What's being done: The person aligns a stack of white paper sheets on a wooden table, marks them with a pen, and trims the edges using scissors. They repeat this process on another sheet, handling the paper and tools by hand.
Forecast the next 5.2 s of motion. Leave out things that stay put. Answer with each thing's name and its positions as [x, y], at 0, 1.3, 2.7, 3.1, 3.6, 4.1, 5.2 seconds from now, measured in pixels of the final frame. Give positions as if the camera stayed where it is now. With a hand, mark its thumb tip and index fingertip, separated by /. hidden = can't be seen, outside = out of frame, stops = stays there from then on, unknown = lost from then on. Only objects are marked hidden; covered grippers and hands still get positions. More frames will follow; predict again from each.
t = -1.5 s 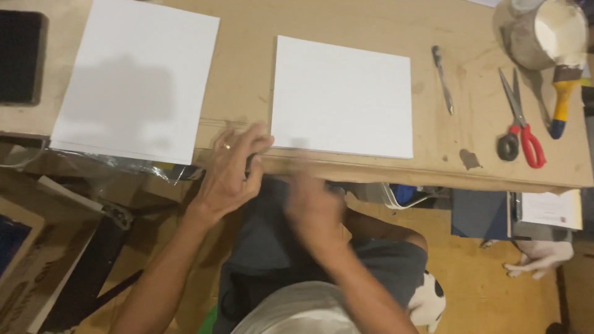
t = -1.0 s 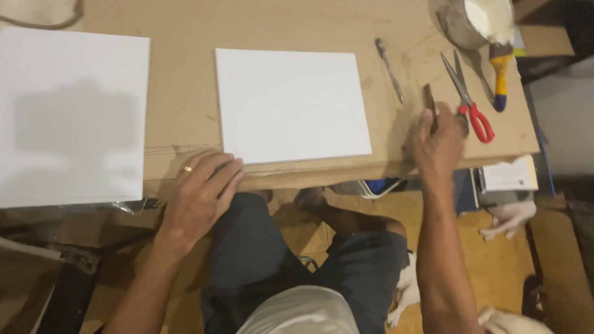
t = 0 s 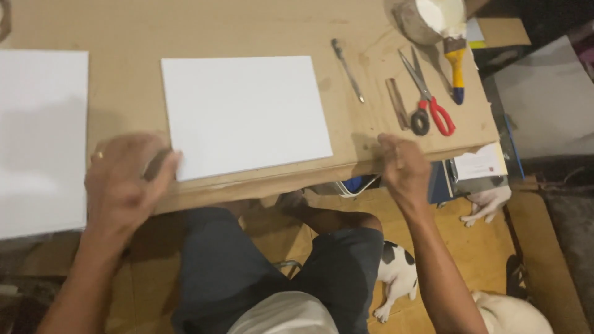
white paper sheets with a pen mark: [246, 115] [259, 151] [285, 168] [291, 170] [288, 167] stops
red and black scissors: [427, 96] [438, 131] [349, 278] [344, 267] [342, 266] [343, 265] [335, 269]
left hand: [179, 154]/[168, 142] [277, 171]/[283, 159] [337, 224]/[325, 211] [344, 221]/[328, 215] [341, 221]/[326, 212] stops
right hand: [383, 146]/[380, 141] [427, 155]/[441, 148] [341, 306]/[328, 315] [332, 293]/[320, 303] [327, 291]/[321, 304] [327, 292]/[325, 306] [314, 292]/[325, 308]

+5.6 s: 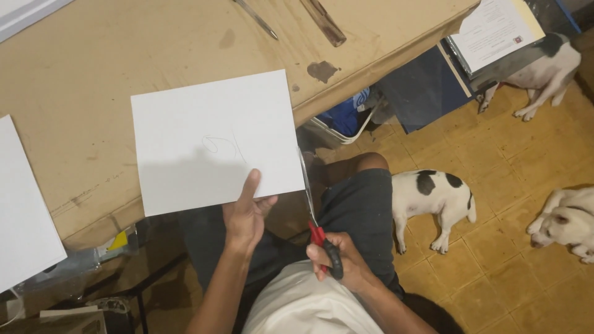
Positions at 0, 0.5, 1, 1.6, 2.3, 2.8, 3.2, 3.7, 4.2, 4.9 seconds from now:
white paper sheets with a pen mark: [216, 143] [223, 167] [226, 170] [227, 171] [229, 176] [230, 175] [230, 174] [231, 176] [231, 176] [233, 185]
red and black scissors: [313, 219] [311, 216] [313, 212] [317, 216] [316, 213] [324, 214] [319, 214] [326, 215] [321, 215] [319, 211]
left hand: [258, 173]/[240, 156] [264, 198]/[241, 181] [267, 201]/[244, 183] [268, 202]/[249, 186] [269, 206]/[251, 191] [272, 206]/[270, 205] [272, 205]/[261, 193] [274, 206]/[261, 195] [274, 206]/[259, 194] [275, 217]/[261, 201]
right hand: [308, 247]/[318, 260] [299, 245]/[311, 261] [299, 241]/[313, 255] [306, 245]/[317, 262] [299, 238]/[318, 250] [315, 243]/[324, 267] [304, 242]/[322, 253] [313, 246]/[327, 259] [307, 244]/[327, 257] [305, 239]/[311, 247]

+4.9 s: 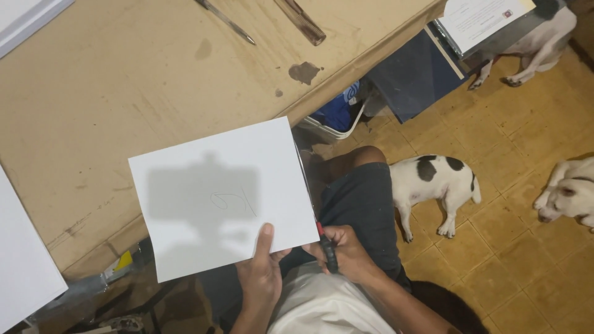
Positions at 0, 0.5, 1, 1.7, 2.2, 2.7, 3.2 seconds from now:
white paper sheets with a pen mark: [224, 199] [222, 200] [226, 211] [194, 157] stops
red and black scissors: [316, 214] [317, 219] [312, 202] [315, 221] [302, 223] stops
left hand: [269, 227]/[255, 210] [268, 230]/[242, 209] [269, 245]/[244, 222] [249, 190]/[227, 171] [277, 185]/[258, 167] [275, 184]/[263, 173] [276, 184]/[258, 169]
right hand: [304, 245]/[310, 251] [307, 249]/[313, 254] [300, 234]/[306, 240] [307, 250]/[315, 263] [297, 255]/[304, 267] [289, 254]/[306, 266] [299, 253]/[310, 264]

